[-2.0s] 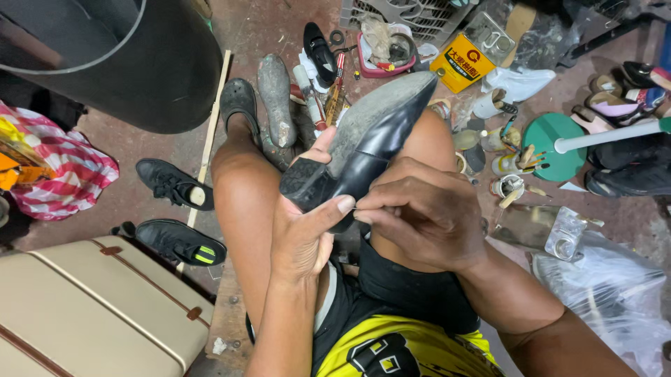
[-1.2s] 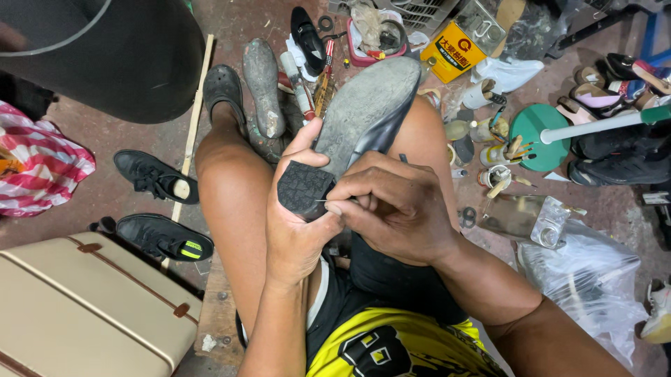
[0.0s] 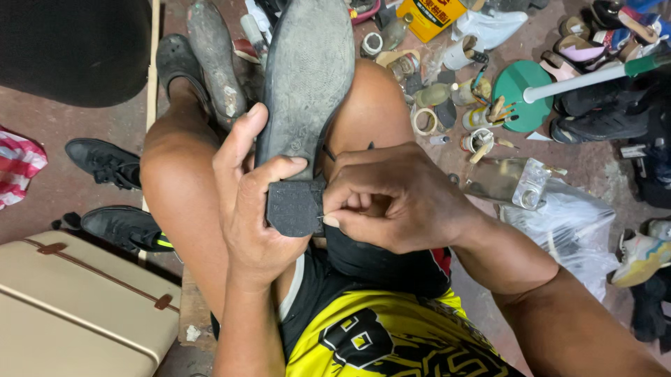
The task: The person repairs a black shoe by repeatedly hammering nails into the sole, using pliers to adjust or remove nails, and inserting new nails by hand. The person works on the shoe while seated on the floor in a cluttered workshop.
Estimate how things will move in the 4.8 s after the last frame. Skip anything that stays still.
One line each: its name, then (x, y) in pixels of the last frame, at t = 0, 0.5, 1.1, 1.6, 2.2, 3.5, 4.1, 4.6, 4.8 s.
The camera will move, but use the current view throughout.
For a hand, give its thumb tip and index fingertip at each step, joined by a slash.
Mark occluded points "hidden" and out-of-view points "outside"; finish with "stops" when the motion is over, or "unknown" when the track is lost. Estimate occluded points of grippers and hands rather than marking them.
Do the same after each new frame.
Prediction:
black heeled shoe: (302, 110) (301, 115) (303, 116) (296, 120) (293, 125) (289, 112) (240, 59) outside outside
small metal nail: (320, 217) (321, 214) (336, 201) (335, 194) (332, 198) hidden hidden hidden hidden
left hand: (343, 198)/(299, 163) (338, 192)/(296, 164) (331, 185)/(310, 159) (314, 186)/(307, 155) (320, 182)/(303, 156) (324, 174)/(288, 159) (276, 128)/(234, 112) (221, 16)/outside (219, 3)/outside
right hand: (335, 218)/(339, 211) (337, 217)/(340, 212) (348, 204)/(366, 195) (344, 197)/(353, 190) (344, 204)/(342, 192) (333, 206)/(318, 178) (291, 130)/(276, 117) (226, 16)/(231, 22) (225, 7)/(228, 12)

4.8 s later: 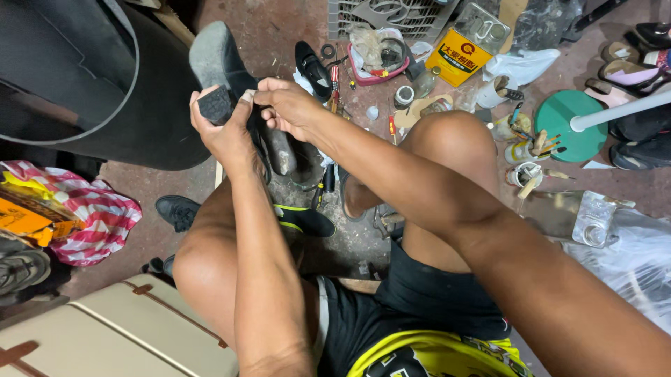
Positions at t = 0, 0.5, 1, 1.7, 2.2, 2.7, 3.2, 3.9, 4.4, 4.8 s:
black heeled shoe: (222, 75) (238, 83) (240, 82) (245, 91) (251, 115) (252, 121) (249, 125) (248, 123) (251, 124) (260, 129)
left hand: (249, 97)/(218, 89) (260, 103)/(234, 96) (263, 102)/(238, 94) (265, 107)/(241, 101) (273, 144)/(246, 133) (281, 157)/(244, 143) (269, 170)/(251, 160) (266, 166)/(260, 162) (269, 169)/(263, 166) (268, 172)/(263, 169)
right hand: (255, 95)/(257, 98) (268, 102)/(267, 104) (270, 102)/(266, 87) (274, 106)/(274, 110) (281, 139)/(279, 143) (284, 147)/(279, 152) (308, 143)/(306, 144) (308, 145)/(305, 144) unknown

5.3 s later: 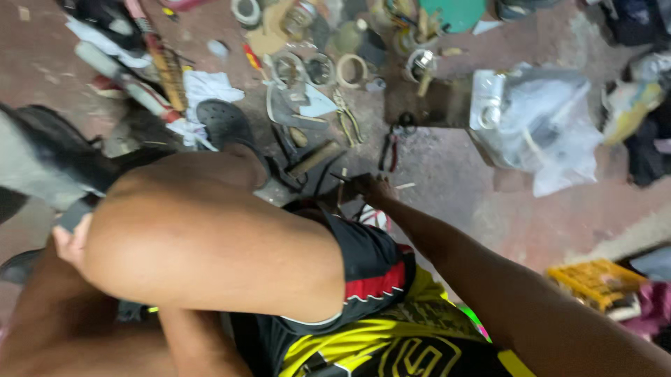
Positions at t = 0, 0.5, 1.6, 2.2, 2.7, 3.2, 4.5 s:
black heeled shoe: (47, 168) (31, 159) (30, 187) (33, 185) (34, 195) (34, 195) (26, 194)
curved-head cobbler's hammer: (351, 183) (366, 184) (96, 315) (123, 299) (126, 277) (116, 307) (118, 293)
left hand: (125, 202)/(115, 203) (110, 213)/(99, 212) (115, 219)/(101, 220) (117, 217)/(101, 217) (122, 216)/(67, 229) (120, 222)/(54, 229) (114, 218)/(48, 227)
right hand: (357, 193)/(358, 181) (360, 187)/(358, 177) (211, 277)/(185, 243) (220, 270)/(194, 238) (221, 262)/(207, 225) (211, 274)/(186, 244) (209, 267)/(188, 237)

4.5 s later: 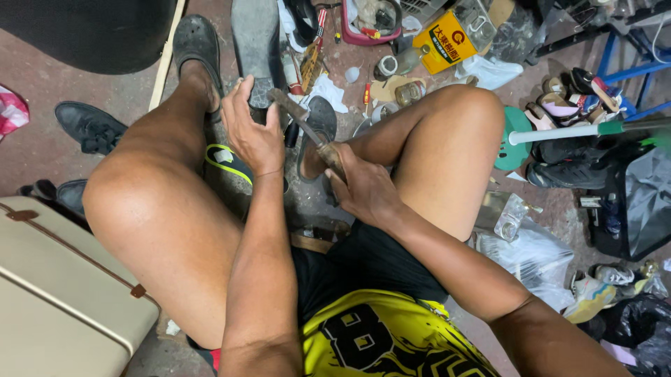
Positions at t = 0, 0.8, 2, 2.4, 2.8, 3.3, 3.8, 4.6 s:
black heeled shoe: (256, 50) (254, 53) hidden (375, 18) (381, 39) (406, 51) (426, 56) (434, 69)
small metal nail: hidden hidden hidden hidden (370, 123) (390, 146) (393, 160) hidden
curved-head cobbler's hammer: (312, 135) (466, 106) (385, 235) hidden hidden hidden hidden hidden
red and black cutting pliers: (433, 216) (433, 216) (433, 216) (433, 216) (431, 218) (457, 188) (419, 227) (405, 204)
left hand: (275, 106)/(250, 79) (276, 98)/(230, 73) unknown
right hand: (328, 176)/(330, 146) (423, 164)/(429, 131) (395, 239)/(400, 227) (423, 215)/(420, 223) (421, 214)/(417, 219) (456, 207)/(455, 187) (456, 250)/(419, 263) (411, 236)/(378, 221)

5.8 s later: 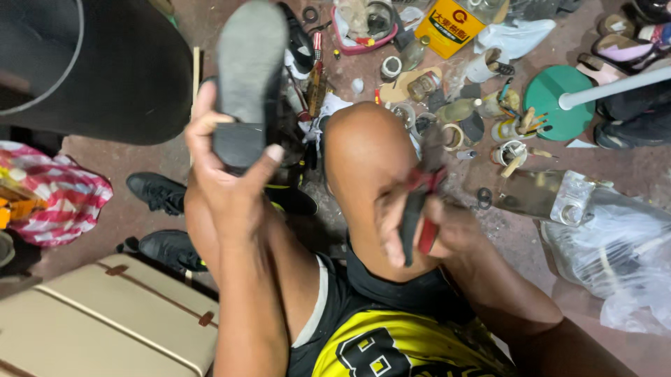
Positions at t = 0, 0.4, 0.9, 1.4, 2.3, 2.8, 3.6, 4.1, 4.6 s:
black heeled shoe: (250, 86) (205, 33) (225, 71) (230, 92) (224, 102) (232, 109) (221, 100) (220, 109) (217, 113)
red and black cutting pliers: (424, 194) (438, 163) (465, 139) (471, 146) (453, 199) (449, 199) (443, 198) stops
wooden-handled tool: (400, 176) (400, 176) (400, 176) (400, 176) (400, 176) (400, 176) (384, 180) hidden hidden
left hand: (280, 153)/(231, 126) (193, 33)/(169, 19) (209, 52)/(209, 53) (252, 133)/(225, 125) (226, 140)/(232, 133) (241, 142)/(241, 137) (253, 164)/(249, 161) (260, 158)/(241, 140) (224, 165)/(229, 161)
right hand: (437, 206)/(391, 243) (455, 167)/(413, 189) (480, 146)/(440, 171) (471, 138)/(438, 151) (444, 192)/(441, 200) (433, 189)/(434, 184) (390, 191)/(394, 178) (386, 191)/(388, 182) (396, 207)/(399, 198)

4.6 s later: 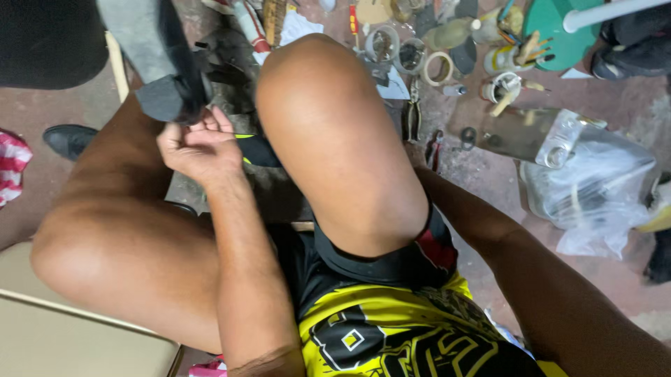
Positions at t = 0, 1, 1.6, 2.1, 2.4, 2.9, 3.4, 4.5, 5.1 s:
black heeled shoe: (157, 58) (148, 78) (181, 45) (151, 54) (155, 60) (157, 64) (160, 71) (150, 49) (159, 45)
curved-head cobbler's hammer: (395, 198) (395, 198) hidden hidden hidden (418, 140) (272, 144) (562, 43) (382, 164)
left hand: (178, 129)/(183, 122) (259, 97)/(253, 94) (248, 115)/(223, 108) (210, 93)/(139, 91) (220, 95)/(134, 90) (220, 92)/(139, 85) (220, 91)/(139, 84) (208, 100)/(142, 82) (214, 98)/(147, 82)
right hand: (385, 163)/(388, 152) (386, 164)/(388, 152) (380, 184)/(378, 176) (396, 187)/(394, 177) (411, 177)/(410, 165) (394, 181)/(395, 136) (287, 188)/(282, 153) (508, 83)/(509, 64) (381, 169)/(381, 156)

